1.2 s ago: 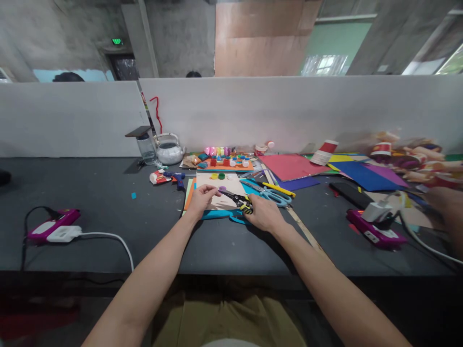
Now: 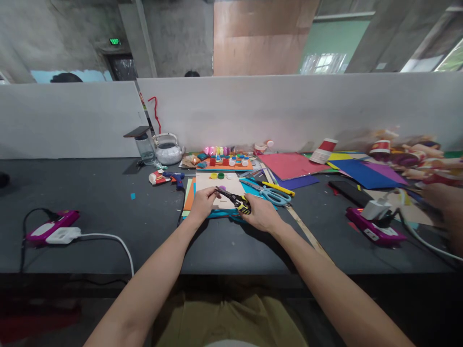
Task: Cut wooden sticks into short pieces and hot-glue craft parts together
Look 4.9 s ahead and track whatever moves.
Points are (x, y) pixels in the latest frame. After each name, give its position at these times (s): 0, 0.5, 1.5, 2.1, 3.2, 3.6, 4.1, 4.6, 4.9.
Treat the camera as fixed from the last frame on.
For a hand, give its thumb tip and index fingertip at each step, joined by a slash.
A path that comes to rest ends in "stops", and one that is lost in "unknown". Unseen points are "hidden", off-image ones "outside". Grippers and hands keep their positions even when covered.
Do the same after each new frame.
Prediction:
left hand: (217, 192)/(221, 198) (217, 193)/(219, 198) (218, 192)/(219, 196) (219, 193)/(221, 197) (225, 198)/(225, 197) (228, 199)/(227, 198) (227, 190)/(222, 195) stops

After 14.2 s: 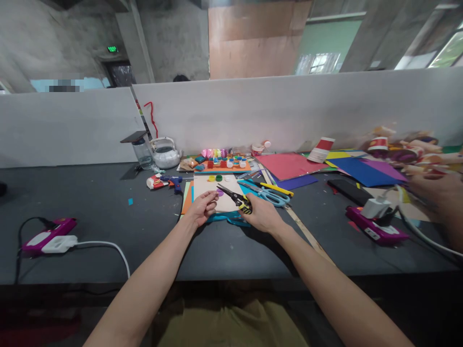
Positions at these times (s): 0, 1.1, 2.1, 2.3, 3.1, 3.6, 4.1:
thin wooden stick: (216, 192) (215, 191) (217, 192) (217, 192) (216, 192) (216, 192) (209, 199)
left hand: (219, 192)/(217, 194) (218, 193)/(213, 194) (221, 193)/(216, 194) (221, 193)/(216, 194) (220, 193)/(215, 195) (220, 194)/(215, 195) (208, 188)/(211, 194)

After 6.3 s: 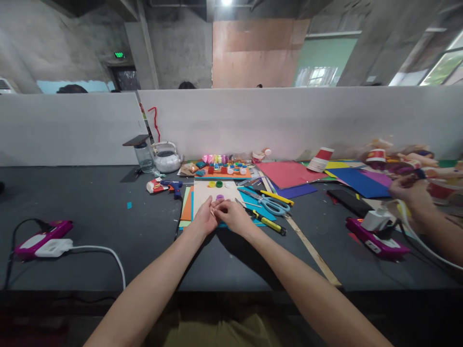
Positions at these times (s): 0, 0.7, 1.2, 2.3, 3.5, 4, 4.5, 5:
thin wooden stick: (213, 207) (227, 207) (225, 211) (226, 211) (229, 211) stops
left hand: (213, 197)/(224, 197) (233, 206)/(232, 208) (231, 207)/(230, 212) (232, 212)/(232, 212) (232, 210)/(232, 212) (233, 212)/(232, 215) stops
right hand: (215, 210)/(216, 216) (228, 208)/(227, 213) (224, 216)/(229, 216) (225, 217)/(217, 207) stops

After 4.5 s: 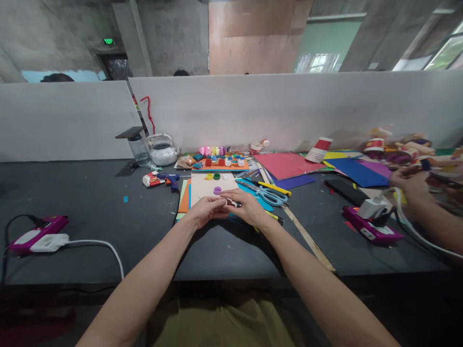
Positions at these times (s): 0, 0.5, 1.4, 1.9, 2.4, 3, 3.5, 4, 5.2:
left hand: (229, 200)/(228, 205) (230, 203)/(229, 207) (226, 195)/(228, 199) (229, 201)/(229, 203) (228, 198)/(229, 203) (218, 190)/(218, 194) (219, 202)/(220, 202) (214, 190)/(212, 191) (192, 182)/(191, 183)
right hand: (224, 205)/(217, 197) (223, 208)/(217, 200) (225, 205)/(219, 196) (224, 205)/(218, 192) (222, 205)/(218, 198) (243, 182)/(238, 177) (256, 210)/(257, 209) (245, 195)/(247, 196) (204, 202)/(206, 197)

